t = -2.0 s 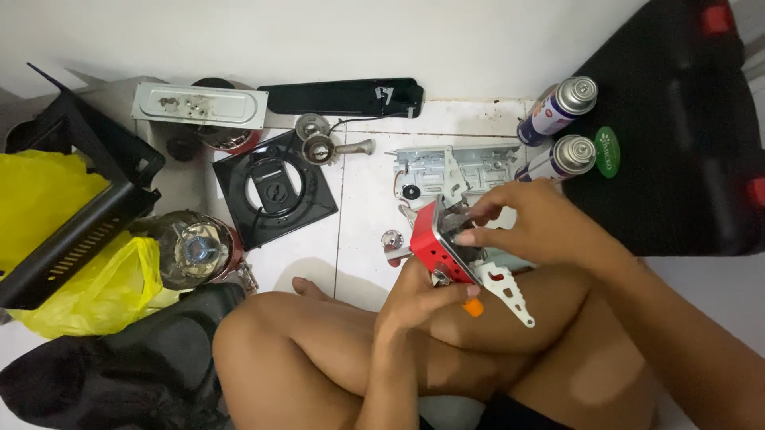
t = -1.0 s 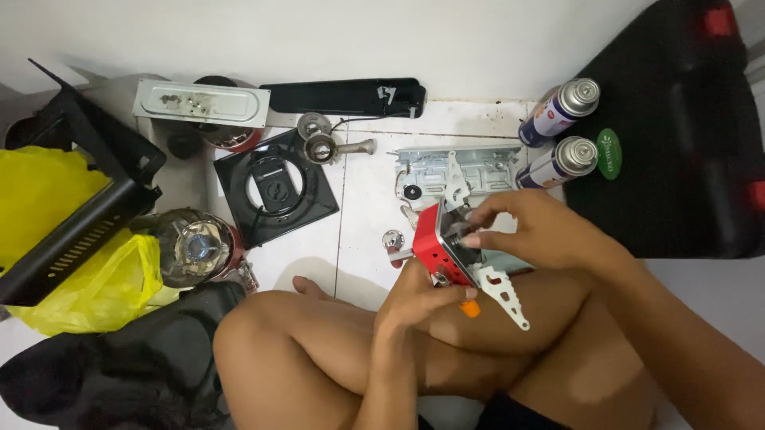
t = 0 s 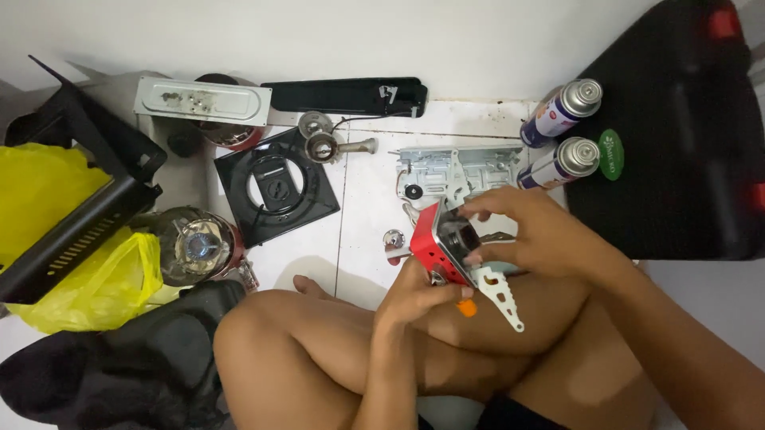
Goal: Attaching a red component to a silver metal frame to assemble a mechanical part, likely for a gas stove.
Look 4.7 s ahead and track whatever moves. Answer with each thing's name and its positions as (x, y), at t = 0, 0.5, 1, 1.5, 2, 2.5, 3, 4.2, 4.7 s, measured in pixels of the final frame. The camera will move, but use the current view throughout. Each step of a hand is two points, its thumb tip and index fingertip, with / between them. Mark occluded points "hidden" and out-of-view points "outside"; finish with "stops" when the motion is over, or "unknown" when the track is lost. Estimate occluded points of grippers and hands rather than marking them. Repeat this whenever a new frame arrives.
right hand: (478, 259)/(462, 217) (478, 252)/(457, 212) (450, 241)/(475, 233) (468, 240)/(496, 249) (477, 260)/(457, 224) (458, 241)/(468, 222) (473, 253)/(473, 229) (473, 248)/(479, 230) (464, 246)/(473, 233)

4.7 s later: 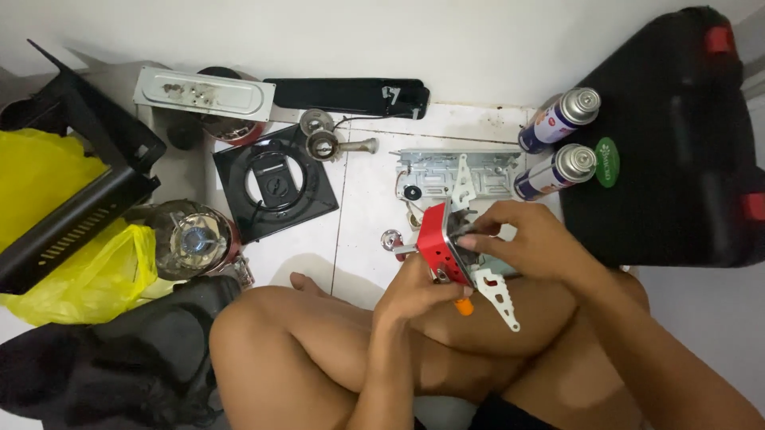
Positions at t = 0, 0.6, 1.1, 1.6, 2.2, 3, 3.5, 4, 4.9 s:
red portable gas stove with silver folding supports: (448, 245) (442, 241) (438, 241) (440, 242) (441, 242) (431, 244) (441, 238) (437, 242) (432, 245)
left hand: (462, 298)/(462, 266) (461, 294)/(461, 266) (455, 292)/(453, 262) (453, 299)/(451, 262) (456, 297)/(456, 259) (445, 286)/(446, 251) (461, 281)/(455, 252) (454, 280)/(449, 248) (449, 287)/(444, 241)
right hand: (466, 245)/(475, 232) (463, 252)/(459, 222) (469, 243)/(473, 232) (463, 261)/(465, 218) (463, 256)/(462, 229) (452, 237)/(468, 232) (455, 224)/(471, 230) (460, 250)/(452, 210) (465, 233)/(470, 207)

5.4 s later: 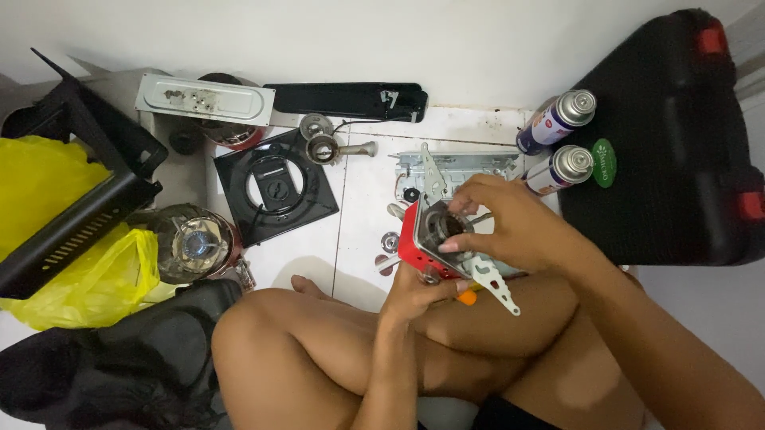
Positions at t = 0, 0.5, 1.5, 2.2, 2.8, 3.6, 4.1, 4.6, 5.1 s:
left hand: (464, 293)/(455, 249) (468, 279)/(457, 245) (480, 286)/(472, 266) (479, 281)/(470, 258) (487, 296)/(480, 267) (489, 293)/(478, 274) (477, 295)/(468, 264) (480, 292)/(477, 256) (470, 307)/(462, 268)
right hand: (446, 250)/(457, 218) (448, 238)/(463, 216) (465, 247)/(449, 208) (473, 242)/(460, 211) (478, 254)/(460, 217) (465, 247)/(468, 226) (463, 247)/(470, 229) (472, 262)/(455, 220) (468, 265)/(452, 225)

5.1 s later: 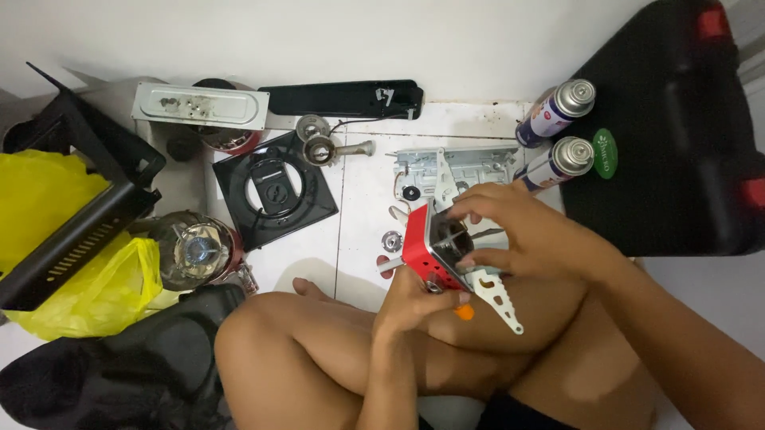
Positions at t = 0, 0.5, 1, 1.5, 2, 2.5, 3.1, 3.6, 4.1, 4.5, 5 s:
red portable gas stove with silver folding supports: (435, 247) (441, 243) (439, 244) (431, 243) (435, 232) (420, 235) (431, 242) (432, 245) (429, 241) (434, 243) (437, 243)
left hand: (470, 306)/(462, 266) (466, 304)/(458, 267) (466, 304)/(460, 259) (449, 301)/(441, 256) (442, 285)/(439, 252) (425, 278)/(420, 216) (436, 289)/(436, 205) (437, 291)/(434, 201) (433, 284)/(432, 201) (435, 292)/(436, 206) (435, 291)/(439, 208)
right hand: (464, 264)/(448, 224) (460, 240)/(472, 232) (465, 263)/(451, 211) (460, 265)/(457, 223) (464, 251)/(465, 215) (438, 243)/(440, 221) (440, 261)/(454, 224) (440, 265)/(455, 230) (444, 263)/(461, 220) (444, 260)/(457, 225) (450, 266)/(465, 227)

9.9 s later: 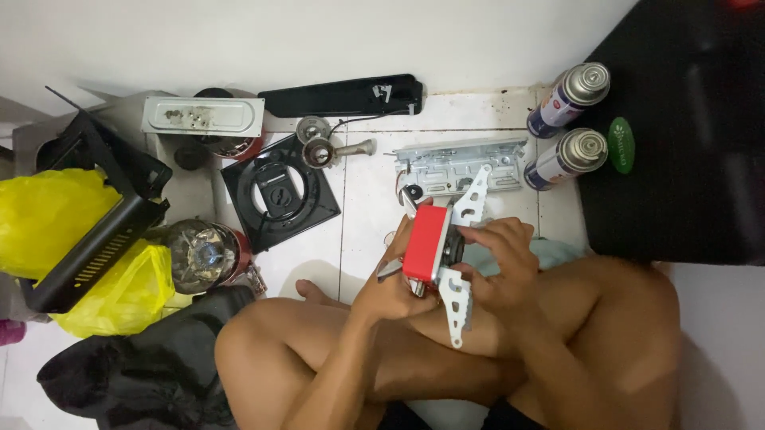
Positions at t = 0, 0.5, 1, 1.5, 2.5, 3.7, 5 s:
left hand: (439, 302)/(438, 216) (441, 296)/(434, 208) (436, 297)/(439, 211) (437, 296)/(439, 215) (435, 297)/(429, 206) (418, 307)/(437, 271) (422, 296)/(436, 266)
right hand: (445, 260)/(457, 229) (450, 266)/(459, 230) (454, 270)/(461, 233) (453, 271)/(462, 234) (459, 271)/(458, 245) (455, 272)/(445, 254) (455, 281)/(448, 241)

